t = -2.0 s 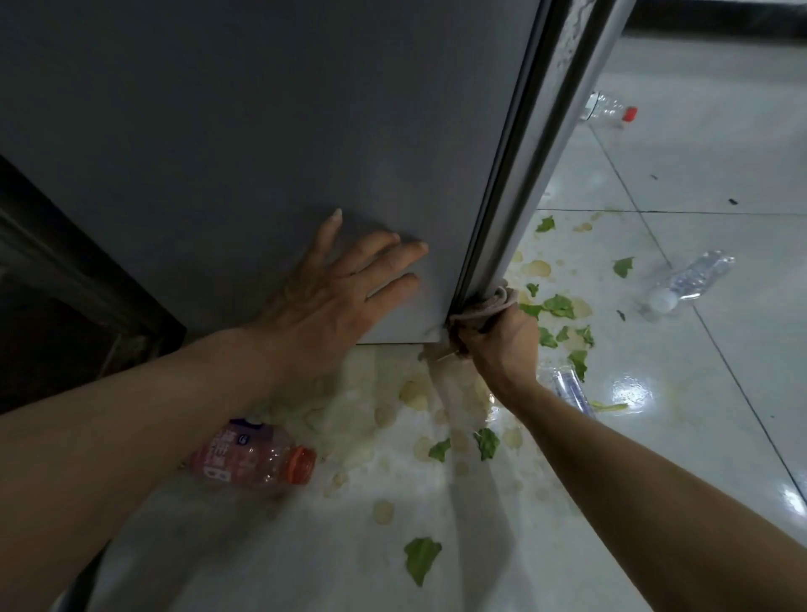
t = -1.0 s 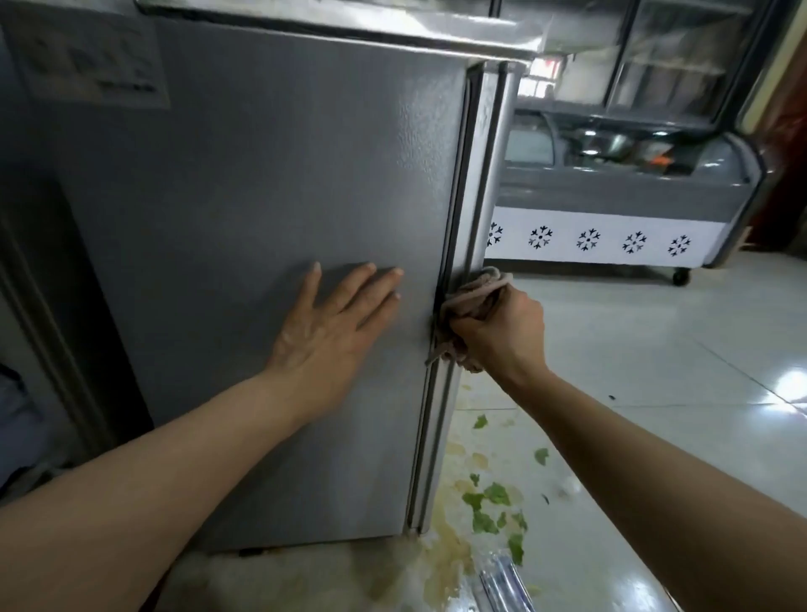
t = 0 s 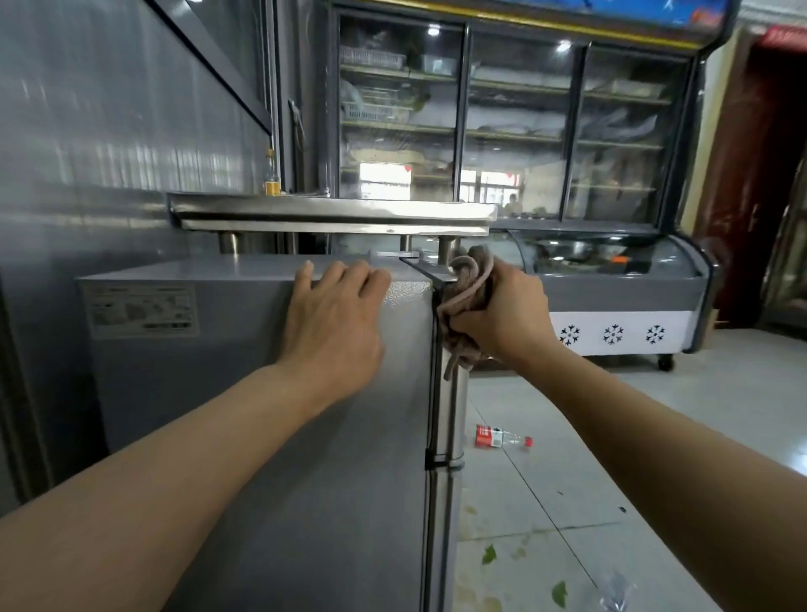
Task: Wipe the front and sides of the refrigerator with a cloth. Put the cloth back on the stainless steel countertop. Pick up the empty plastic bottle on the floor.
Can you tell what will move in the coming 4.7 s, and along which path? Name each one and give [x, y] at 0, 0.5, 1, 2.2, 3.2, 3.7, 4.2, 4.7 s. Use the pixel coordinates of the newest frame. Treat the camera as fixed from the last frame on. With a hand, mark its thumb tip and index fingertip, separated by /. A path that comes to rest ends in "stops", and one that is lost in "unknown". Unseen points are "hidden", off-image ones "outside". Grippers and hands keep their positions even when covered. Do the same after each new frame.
brown cloth: [464, 300] [461, 298] [462, 280] [437, 144] [435, 173] [435, 173] hidden hidden
left hand: [373, 331]/[383, 279] [370, 320]/[370, 295] [373, 277]/[381, 272] [402, 113]/[399, 112] [324, 43]/[321, 60] [108, 220]/[126, 230] outside outside
right hand: [450, 311]/[463, 277] [446, 286]/[456, 283] [466, 262]/[468, 255] [445, 138]/[447, 128] [412, 82]/[398, 82] [455, 285]/[406, 262] outside outside

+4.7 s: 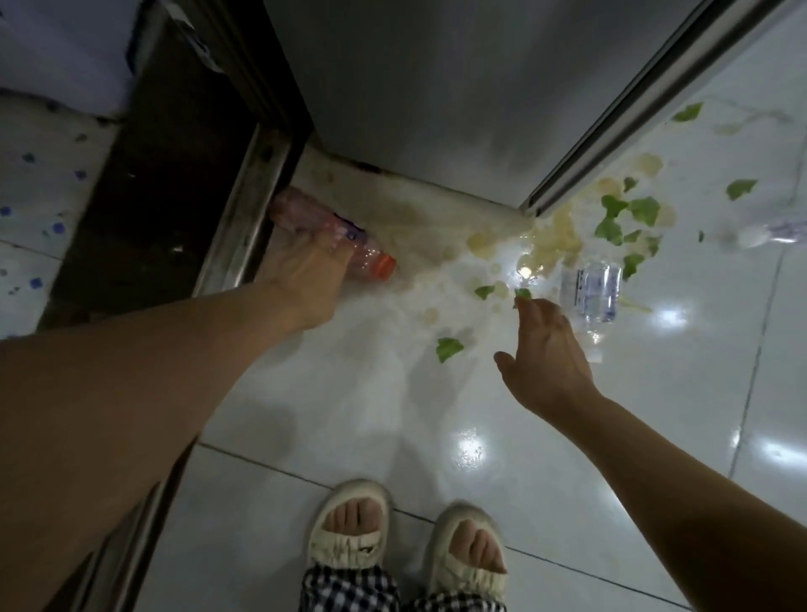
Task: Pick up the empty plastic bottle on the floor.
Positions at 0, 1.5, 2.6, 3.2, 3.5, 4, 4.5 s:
pink plastic bottle with red cap: [330, 232] [494, 292] outside outside outside [804, 188] [796, 188]
clear plastic bottle with blue label: [596, 298] [618, 312] outside outside outside outside outside
left hand: [320, 290]/[348, 241] [499, 319]/[499, 275] outside outside outside [795, 205]/[781, 171] outside
right hand: [498, 352]/[520, 295] [593, 349]/[644, 307] outside outside outside outside outside

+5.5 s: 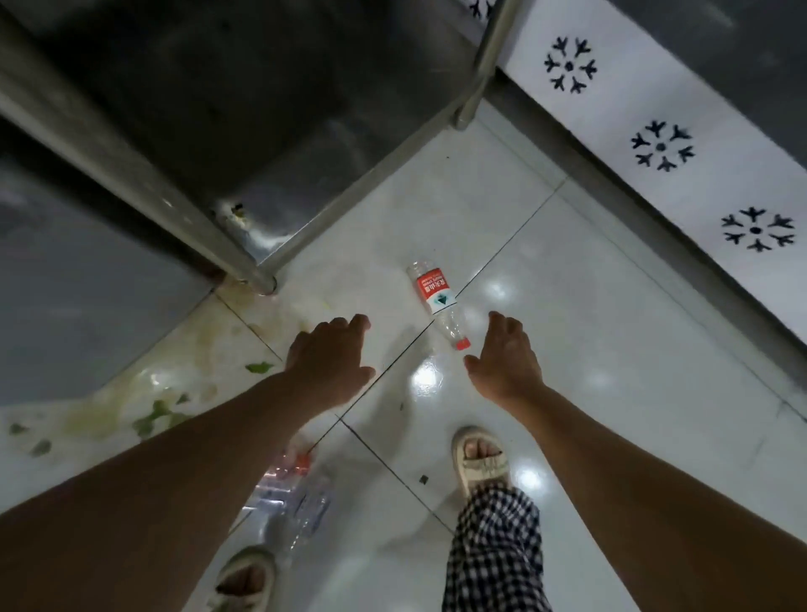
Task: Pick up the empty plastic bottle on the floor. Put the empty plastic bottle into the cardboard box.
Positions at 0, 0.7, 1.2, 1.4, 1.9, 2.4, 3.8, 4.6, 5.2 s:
water bottle with red and white label: [440, 303] [439, 296] [422, 313] [390, 345] [326, 444] [341, 439] hidden hidden hidden
left hand: [375, 359]/[367, 314] [393, 358]/[372, 337] [370, 387]/[349, 368] [347, 427]/[321, 407] [309, 545]/[279, 531] [332, 531]/[304, 529] unknown
right hand: [469, 351]/[492, 315] [436, 310]/[446, 270] [421, 331]/[424, 287] [392, 366]/[388, 315] [339, 468]/[324, 417] [357, 461]/[344, 423] unknown

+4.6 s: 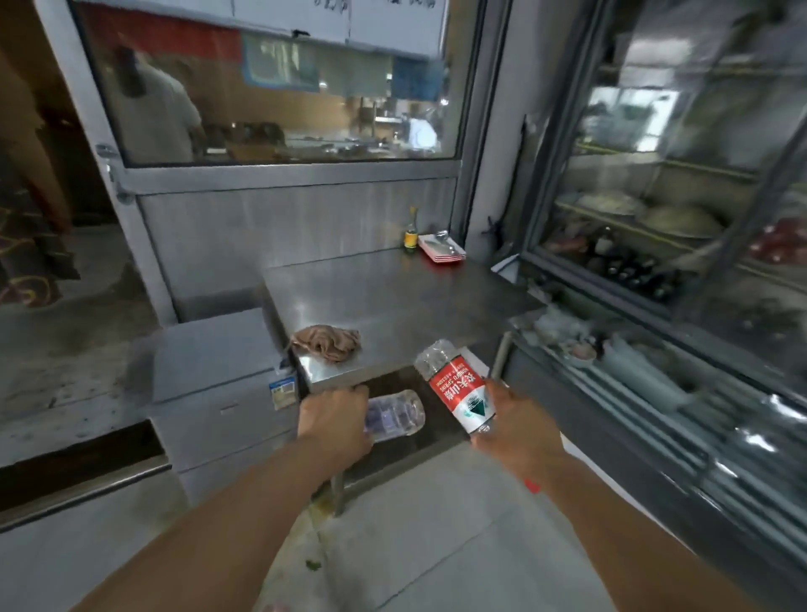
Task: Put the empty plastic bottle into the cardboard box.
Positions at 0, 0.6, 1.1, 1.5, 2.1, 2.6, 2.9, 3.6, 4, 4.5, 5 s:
clear plastic bottle with blue label: [391, 415] outside hidden hidden hidden hidden hidden hidden hidden hidden hidden
water bottle with red and white label: [464, 395] outside hidden hidden hidden hidden hidden hidden hidden hidden hidden
left hand: [368, 427]/[362, 398] outside unknown
right hand: [472, 433]/[483, 386] outside unknown

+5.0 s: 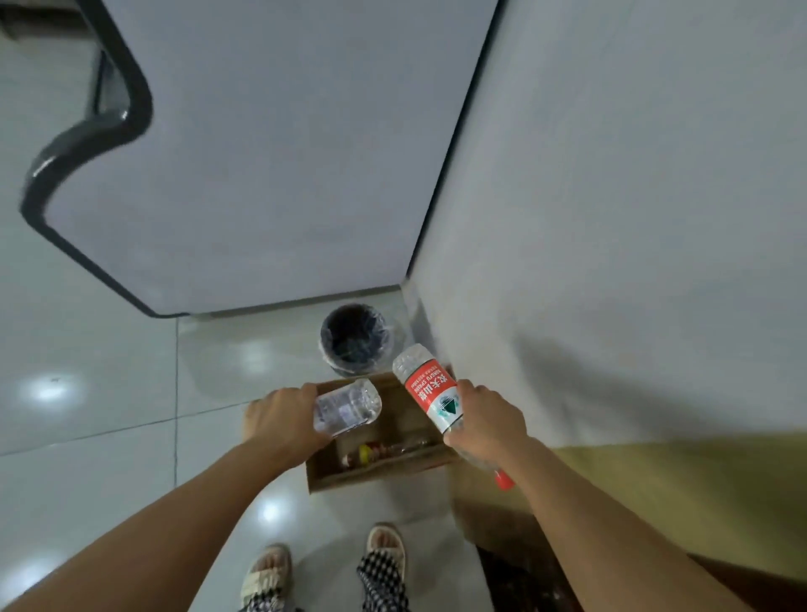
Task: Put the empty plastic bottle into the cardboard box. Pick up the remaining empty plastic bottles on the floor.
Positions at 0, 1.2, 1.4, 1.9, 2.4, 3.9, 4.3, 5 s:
clear plastic bottle with blue label: [344, 408] [369, 431] [358, 436] [358, 436] [358, 436] hidden hidden hidden
water bottle with red and white label: [438, 397] [396, 418] [397, 417] [397, 417] [397, 417] hidden hidden hidden
left hand: [335, 420]/[316, 395] [367, 437]/[358, 419] [360, 433]/[356, 414] [319, 392]/[318, 371] [142, 370]/[130, 322] unknown
right hand: [437, 431]/[457, 383] [401, 436]/[408, 415] [401, 441]/[406, 415] [387, 395]/[389, 363] [311, 362]/[302, 312] unknown

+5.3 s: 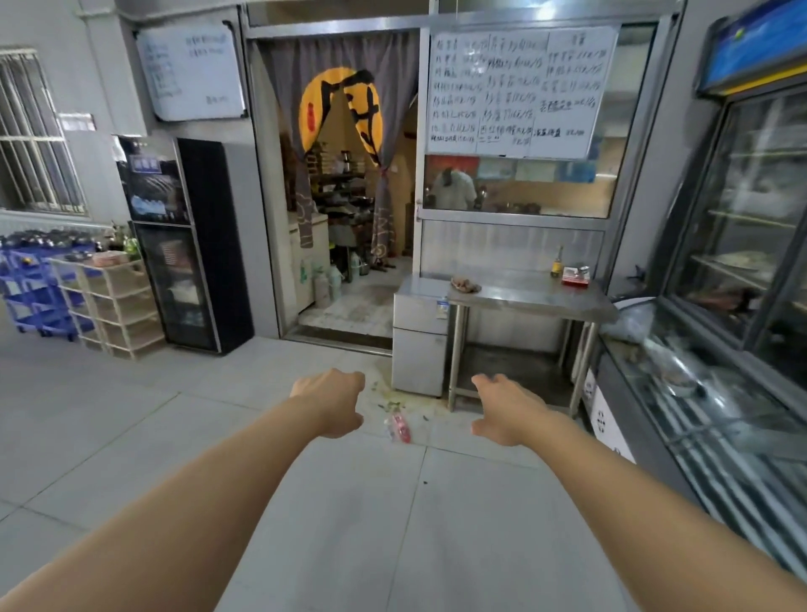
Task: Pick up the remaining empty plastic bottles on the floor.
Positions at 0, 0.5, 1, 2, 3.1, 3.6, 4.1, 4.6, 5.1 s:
pink plastic bottle with red cap: [402, 427] [402, 427] [402, 427] [402, 427] [402, 427] [402, 427] [414, 430] [414, 406] [421, 349]
clear plastic bottle with blue label: [391, 429] [391, 429] [391, 429] [391, 429] [391, 429] [391, 429] [393, 431] [394, 397] [397, 340]
left hand: [363, 409]/[360, 379] [363, 324]/[360, 311] [349, 295]/[350, 288] [370, 304]/[373, 302] [380, 402]/[385, 398] [383, 417]/[390, 412] [388, 425]/[397, 424] [387, 395]/[394, 392] [389, 338]/[397, 335]
right hand: [472, 420]/[475, 379] [427, 326]/[429, 305] [395, 297]/[401, 284] [401, 311]/[408, 307] [397, 412]/[407, 409] [399, 425]/[409, 424] [407, 428]/[418, 428] [409, 402]/[421, 403] [416, 346]/[427, 345]

